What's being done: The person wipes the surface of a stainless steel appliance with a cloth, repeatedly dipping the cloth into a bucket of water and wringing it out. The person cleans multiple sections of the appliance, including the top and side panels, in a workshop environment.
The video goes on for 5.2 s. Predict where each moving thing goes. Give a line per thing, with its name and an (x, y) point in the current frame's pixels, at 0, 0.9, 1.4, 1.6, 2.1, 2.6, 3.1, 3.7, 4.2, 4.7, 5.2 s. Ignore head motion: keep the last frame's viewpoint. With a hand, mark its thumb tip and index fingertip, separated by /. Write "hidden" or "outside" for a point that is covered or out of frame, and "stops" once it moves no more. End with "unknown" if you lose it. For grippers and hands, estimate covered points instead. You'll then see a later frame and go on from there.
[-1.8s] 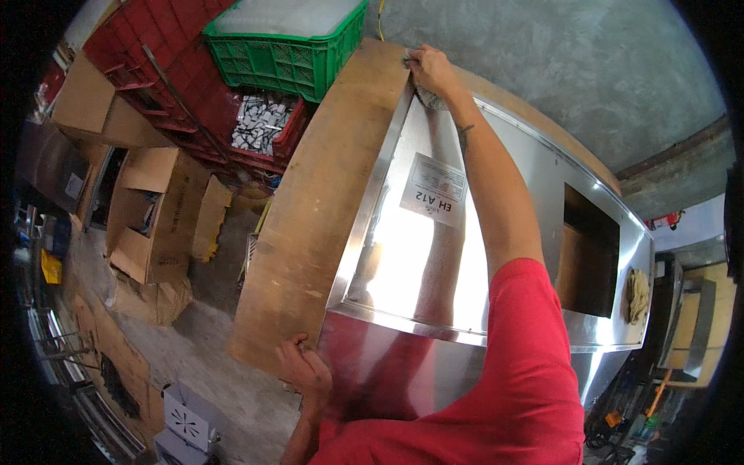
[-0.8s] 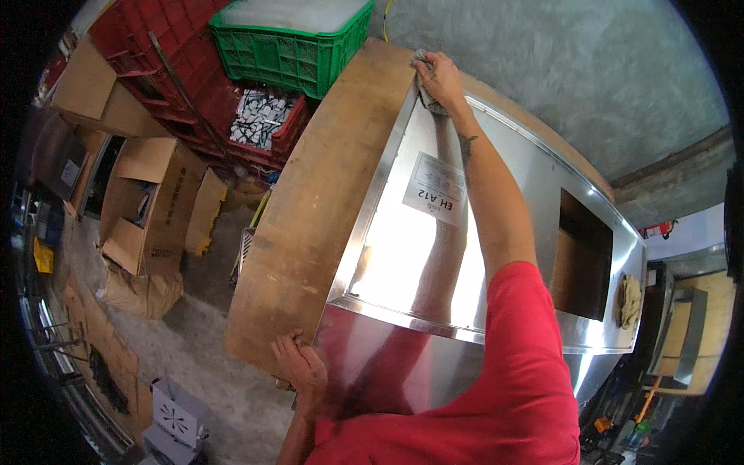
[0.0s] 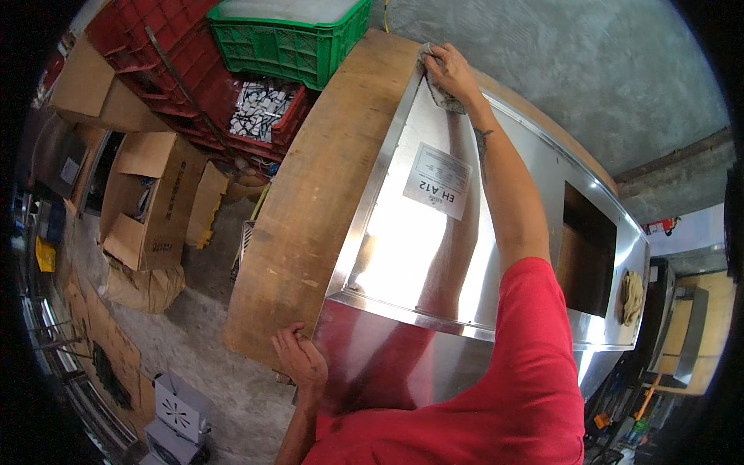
small grey cleaning cloth: (436, 81) (428, 77) (513, 162) (475, 389) outside outside (562, 463) (622, 359) (616, 336) stops
left hand: (300, 338)/(298, 328) (299, 336)/(295, 325) (293, 318)/(290, 310) (277, 305)/(276, 298) outside/(447, 464) outside (562, 459)/(561, 455) (579, 412)/(577, 406) (590, 405)/(586, 399) stops
right hand: (425, 58)/(429, 55) (419, 58)/(422, 51) (526, 152)/(515, 148) (507, 388)/(511, 365) outside outside outside/(566, 462) (620, 361)/(623, 354) (612, 341)/(618, 335) stops

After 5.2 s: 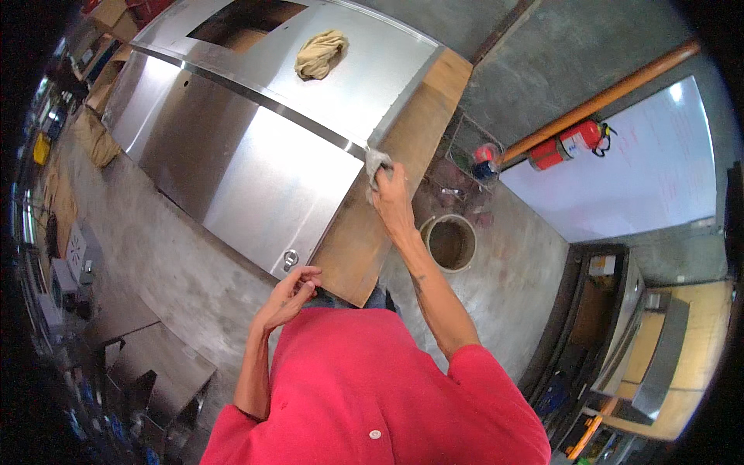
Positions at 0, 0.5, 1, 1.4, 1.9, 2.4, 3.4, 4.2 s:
small grey cleaning cloth: (377, 166) (402, 167) (351, 132) (401, 83) (398, 92) (401, 93) (433, 48) (399, 103)
left hand: (313, 283)/(318, 272) (364, 269)/(363, 262) (408, 257)/(405, 248) (367, 251)/(364, 241) (331, 223)/(331, 214) (303, 190)/(303, 180) (296, 126)/(278, 122) (300, 120)/(281, 119)
right hand: (370, 179)/(376, 164) (397, 179)/(398, 164) (355, 149)/(351, 137) (402, 92)/(402, 82) (403, 107)/(396, 95) (407, 106)/(406, 98) (436, 62)/(433, 54) (411, 112)/(408, 97)

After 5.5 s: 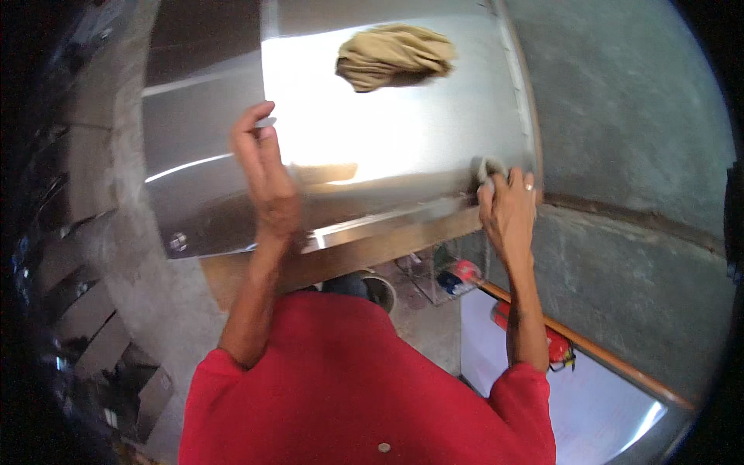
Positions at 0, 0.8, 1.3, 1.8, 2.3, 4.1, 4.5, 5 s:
small grey cleaning cloth: (489, 174) (383, 196) (559, 177) (531, 186) (515, 201) (530, 172) (380, 181) (484, 168)
left hand: (266, 137)/(269, 109) (260, 124)/(250, 104) (261, 119)/(252, 100) (257, 115)/(246, 98) (254, 114)/(244, 98) (273, 125)/(262, 107) (263, 117)/(255, 103) (157, 220)/(159, 199)
right hand: (481, 190)/(491, 183) (377, 225)/(389, 198) (554, 180)/(555, 175) (530, 196)/(533, 183) (523, 195)/(517, 191) (523, 183)/(527, 175) (384, 205)/(390, 197) (475, 183)/(480, 172)

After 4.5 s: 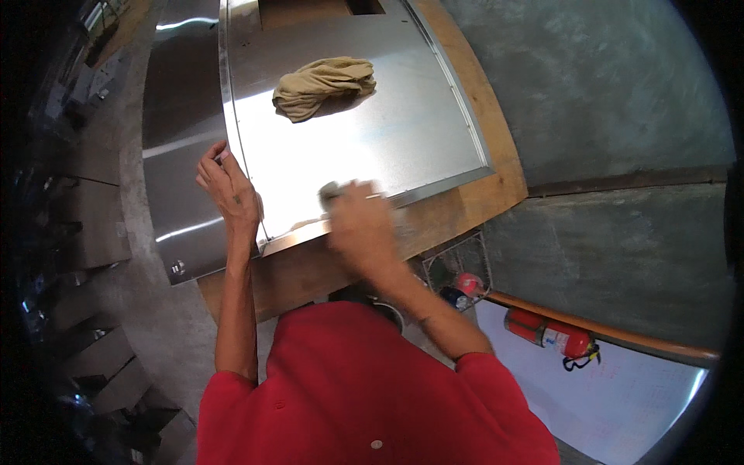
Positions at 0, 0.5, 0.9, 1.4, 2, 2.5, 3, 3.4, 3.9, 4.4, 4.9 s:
small grey cleaning cloth: (332, 195) (428, 165) (437, 176) (387, 190) (293, 242) (315, 317) (310, 238) (315, 234) (304, 281) (289, 270) (288, 266)
left hand: (226, 156)/(223, 147) (154, 243)/(157, 229) (213, 302)/(227, 298) (206, 294)/(219, 295) (207, 298)/(219, 299) (226, 328)/(232, 325) (193, 351)/(199, 349) (176, 348)/(183, 349) (152, 309)/(157, 313) (159, 321)/(164, 324) (169, 337)/(173, 337)
right hand: (339, 216)/(345, 209) (423, 181)/(426, 170) (431, 189)/(436, 178) (393, 217)/(382, 192) (303, 272)/(289, 246) (316, 305)/(317, 297) (313, 225)/(320, 217) (312, 225)/(322, 219) (314, 271)/(326, 268) (277, 268)/(293, 263) (274, 268)/(289, 257)

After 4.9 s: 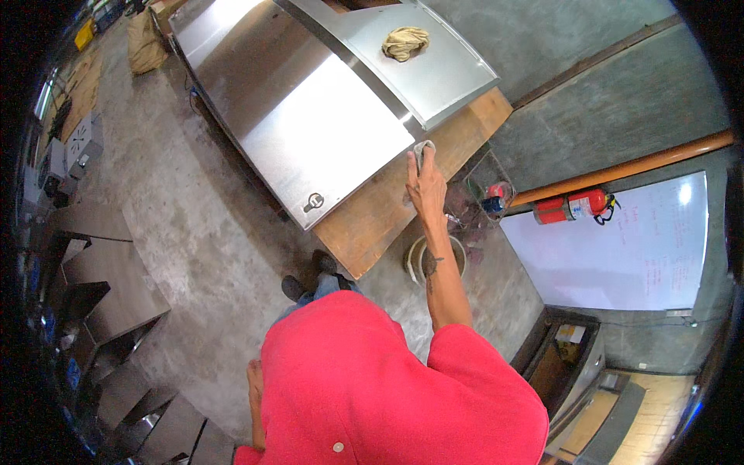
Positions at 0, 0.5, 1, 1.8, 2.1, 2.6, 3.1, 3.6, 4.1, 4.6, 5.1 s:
small grey cleaning cloth: (422, 152) (400, 139) (427, 183) (419, 144) (420, 147) (434, 170) (360, 96) (346, 78) (353, 94) (349, 88) (355, 92)
left hand: (256, 357)/(260, 357) (243, 335)/(249, 337) (235, 323)/(237, 326) (178, 286)/(184, 289) (186, 286)/(190, 290) (184, 255)/(187, 260) (180, 241)/(182, 246) (155, 203)/(157, 208) (153, 173)/(155, 179) (151, 181)/(153, 187) (150, 173)/(152, 179)
right hand: (410, 160)/(421, 146) (401, 156)/(402, 142) (417, 190)/(428, 179) (411, 155)/(417, 142) (411, 156)/(416, 143) (420, 175)/(430, 165) (353, 102)/(363, 92) (339, 77)/(350, 77) (351, 87)/(362, 88) stops

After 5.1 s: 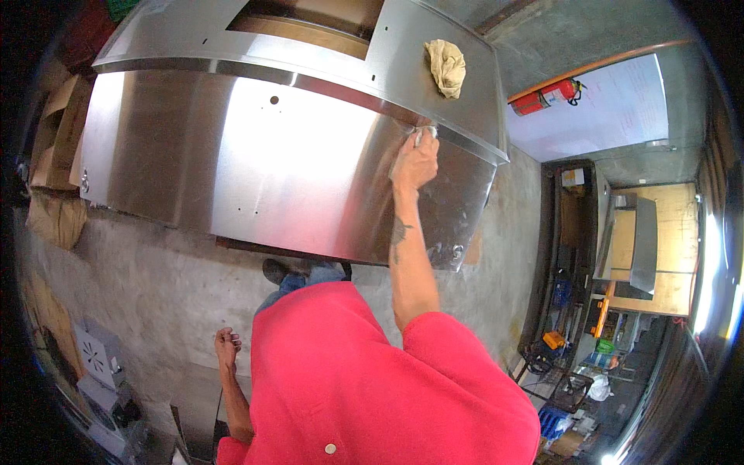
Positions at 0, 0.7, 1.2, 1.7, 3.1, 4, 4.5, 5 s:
small grey cleaning cloth: (418, 139) (410, 136) (411, 135) (279, 236) (300, 106) (274, 95) (239, 101) (188, 76)
left hand: (227, 329)/(231, 329) (230, 334)/(233, 334) (236, 335)/(238, 334) (233, 303)/(227, 293) (270, 242)/(272, 230) (181, 301)/(181, 289) (207, 339)/(204, 330) (203, 342)/(202, 336)
right hand: (407, 132)/(417, 125) (403, 130)/(412, 125) (403, 131)/(411, 126) (280, 241)/(269, 237) (298, 120)/(305, 107) (272, 106)/(280, 97) (235, 106)/(249, 101) (184, 88)/(189, 78)

